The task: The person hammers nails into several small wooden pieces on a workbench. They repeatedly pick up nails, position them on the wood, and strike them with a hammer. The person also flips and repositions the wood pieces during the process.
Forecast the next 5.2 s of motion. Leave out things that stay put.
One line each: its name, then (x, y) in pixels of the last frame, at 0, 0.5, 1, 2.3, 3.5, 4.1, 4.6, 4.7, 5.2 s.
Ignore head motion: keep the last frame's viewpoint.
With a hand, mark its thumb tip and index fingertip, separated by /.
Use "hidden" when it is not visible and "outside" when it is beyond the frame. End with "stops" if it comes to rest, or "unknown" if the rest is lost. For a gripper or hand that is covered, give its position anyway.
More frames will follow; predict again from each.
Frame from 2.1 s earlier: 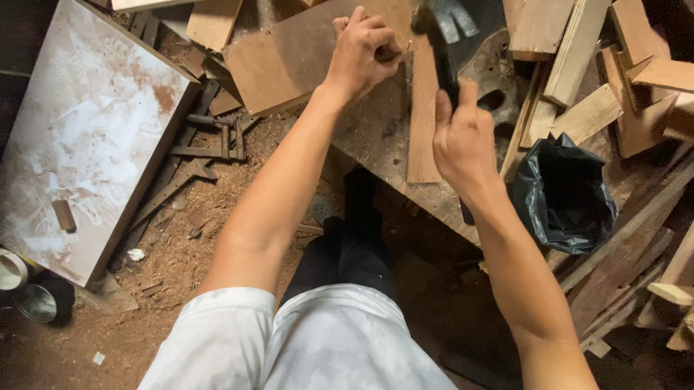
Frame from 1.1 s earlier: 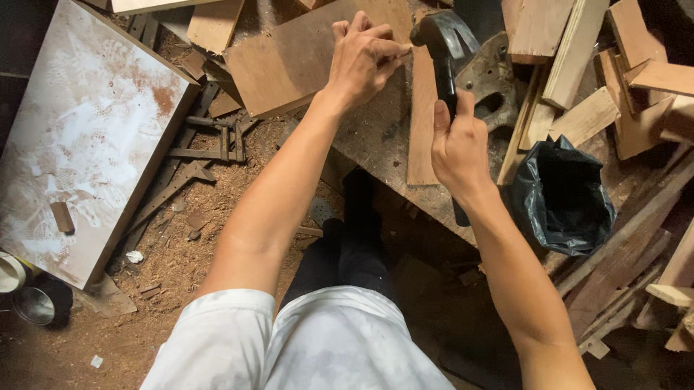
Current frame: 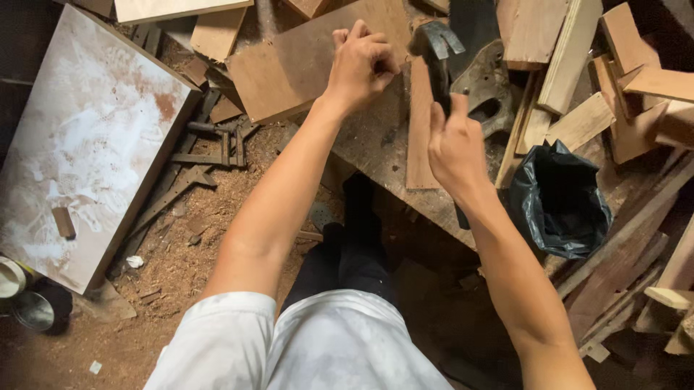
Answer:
black claw hammer: (442, 95) (444, 89) (434, 101) (435, 97) hidden (452, 182) stops
U-shaped wooden assembly: (317, 58) (315, 57) (316, 60) (315, 54) (378, 50) (373, 68) (343, 46) (340, 53) (344, 58)
left hand: (389, 71)/(389, 71) (388, 72)/(389, 71) (389, 72)/(388, 72) (385, 62)/(370, 65) (316, 10)/(366, 30) (335, 68)/(344, 11) (304, 65)/(292, 4) (301, 71)/(289, 6) (313, 65)/outside
right hand: (433, 105)/(446, 97) (435, 110)/(441, 104) (427, 119)/(432, 118) (430, 113)/(436, 111) (430, 94)/(450, 71) (388, 89)/(403, 69) (342, 84)/(371, 69) (338, 85)/(357, 74) (351, 94)/(368, 74)

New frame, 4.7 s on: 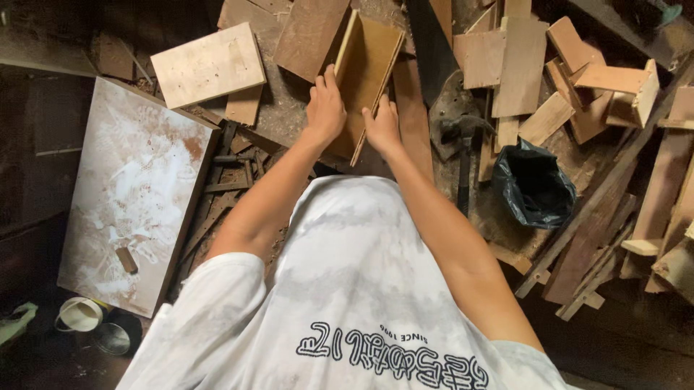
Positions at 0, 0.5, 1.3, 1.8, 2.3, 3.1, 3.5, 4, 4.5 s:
U-shaped wooden assembly: (364, 85) (370, 88) (372, 59) (354, 62) (344, 66) (371, 84) (354, 64) (346, 59) (348, 51)
left hand: (339, 103)/(328, 61) (351, 97)/(345, 55) (347, 99)/(329, 43) (331, 102)/(319, 69) (335, 85)/(315, 46) (365, 141)/(359, 96) (342, 126)/(307, 70) (340, 121)/(307, 60) (342, 118)/(310, 58)
right hand: (365, 107)/(377, 96) (376, 112)/(385, 95) (378, 93)/(388, 79) (404, 103)/(408, 97) (418, 130)/(421, 125) (370, 100)/(378, 102) (362, 107)/(372, 92) (362, 119)/(361, 112) (353, 103)/(356, 97)

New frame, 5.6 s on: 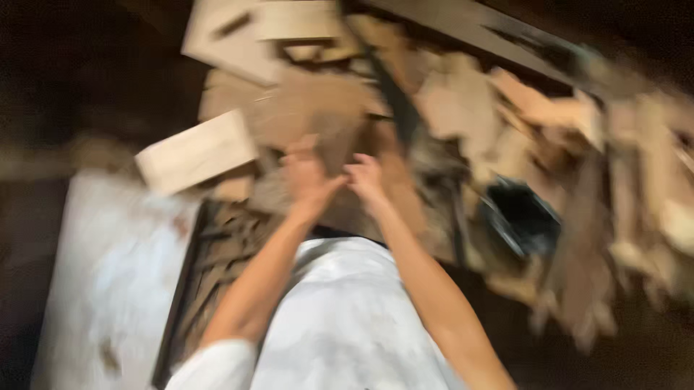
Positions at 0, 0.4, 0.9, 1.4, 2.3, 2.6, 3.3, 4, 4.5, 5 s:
black claw hammer: (454, 204) (454, 204) (454, 204) (454, 204) (454, 204) (454, 204) (454, 204) (454, 204) (454, 204) (441, 191)
U-shaped wooden assembly: (334, 132) (354, 131) (346, 129) (346, 129) (346, 129) (347, 118) (342, 135) (353, 117) stops
small metal nail: hidden hidden hidden hidden (451, 198) (387, 189) (381, 186) (383, 189) (387, 170) (343, 136)
left hand: (357, 175)/(321, 134) (360, 169)/(331, 124) (455, 228)/(470, 213) (461, 228)/(467, 215) (444, 195)/(445, 186) (351, 170)/(314, 124) (349, 177)/(316, 139) (355, 156)/(323, 117) (381, 186)/(386, 167) (342, 139)/(343, 134)
right hand: (359, 172)/(367, 160) (402, 183)/(400, 178) (471, 214)/(474, 207) (478, 219)/(477, 217) (459, 206)/(459, 201) (392, 186)/(390, 184) (383, 188)/(382, 185) (382, 192)/(382, 187) (386, 175)/(387, 172) (430, 193)/(446, 184)

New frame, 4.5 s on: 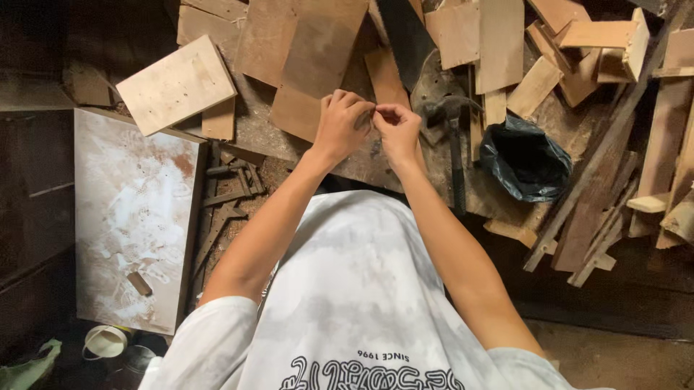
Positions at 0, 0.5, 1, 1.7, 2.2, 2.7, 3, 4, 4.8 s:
black claw hammer: (454, 146) (439, 130) (436, 116) (416, 98) (416, 97) (412, 104) (412, 103) (411, 104) (366, 54)
U-shaped wooden assembly: (318, 63) (318, 63) (313, 23) (323, 36) (322, 38) (325, 42) (324, 48) (320, 50) (318, 21)
small metal nail: (375, 108) (317, 69) (329, 46) (336, 54) (336, 58) (344, 53) (333, 64) (343, 49) (339, 35)
left hand: (368, 128)/(372, 105) (316, 73)/(317, 66) (328, 45)/(327, 43) (334, 54)/(333, 52) (334, 59)/(331, 57) (342, 54)/(341, 49) (334, 51)/(336, 47) (341, 48)/(340, 46) (340, 43)/(337, 42)
right hand: (375, 114)/(376, 110) (429, 131)/(448, 120) (428, 123)/(432, 125) (409, 116)/(412, 117) (408, 117)/(413, 117) (405, 121)/(410, 122) (404, 121)/(409, 119) (402, 122)/(407, 118) (372, 78)/(380, 41)

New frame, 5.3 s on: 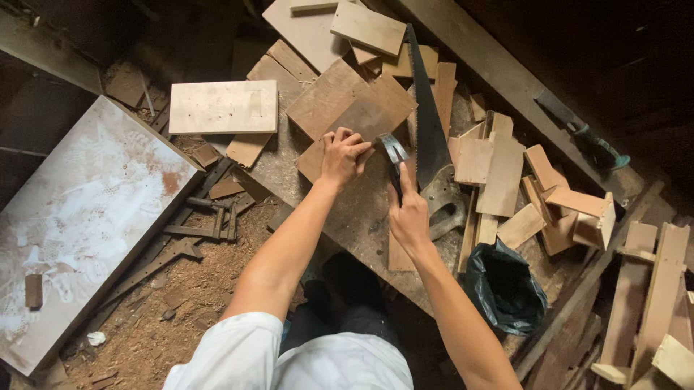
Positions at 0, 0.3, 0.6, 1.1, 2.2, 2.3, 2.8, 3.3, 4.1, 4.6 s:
black claw hammer: (396, 173) (397, 173) (404, 174) (426, 180) (430, 184) (432, 178) (425, 176) (424, 179) (428, 175) (429, 173)
U-shaped wooden assembly: (358, 127) (359, 124) (364, 131) (377, 126) (382, 130) (381, 130) (375, 132) (378, 132) stops
left hand: (372, 150)/(370, 146) (373, 149)/(372, 146) (380, 150)/(378, 146) (376, 169)/(381, 141) (379, 174)/(386, 147) (380, 173)/(388, 146) (384, 170)/(392, 156) (385, 169)/(394, 154) (387, 168)/(382, 150) (387, 168)/(382, 151)
right hand: (389, 187)/(403, 160) (392, 187)/(405, 162) (399, 187)/(412, 163) (418, 187)/(424, 191) (419, 191)/(424, 184) (422, 185)/(425, 187) (418, 182)/(422, 187) (413, 186)/(418, 188) (418, 183)/(423, 187) (415, 187)/(422, 192)

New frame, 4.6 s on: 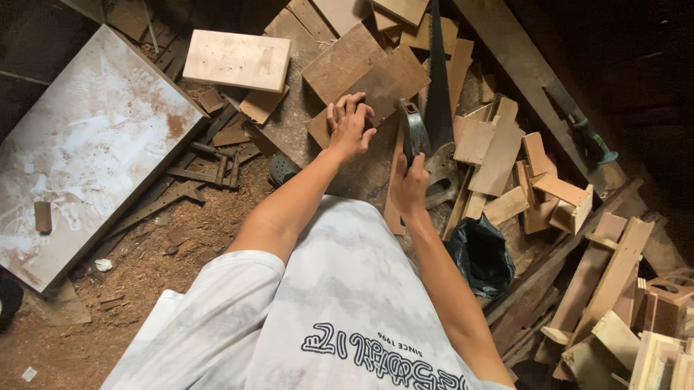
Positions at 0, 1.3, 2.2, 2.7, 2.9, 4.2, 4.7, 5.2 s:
black claw hammer: (412, 143) (408, 145) (405, 147) (415, 143) (398, 150) (396, 157) (394, 155) (414, 189)
right hand: (397, 155)/(402, 160) (397, 153)/(399, 156) (394, 155)/(399, 156) (398, 155)/(402, 157) (393, 153)/(402, 147) (390, 161)/(399, 156) (387, 158)/(401, 143) (415, 185)/(406, 197)

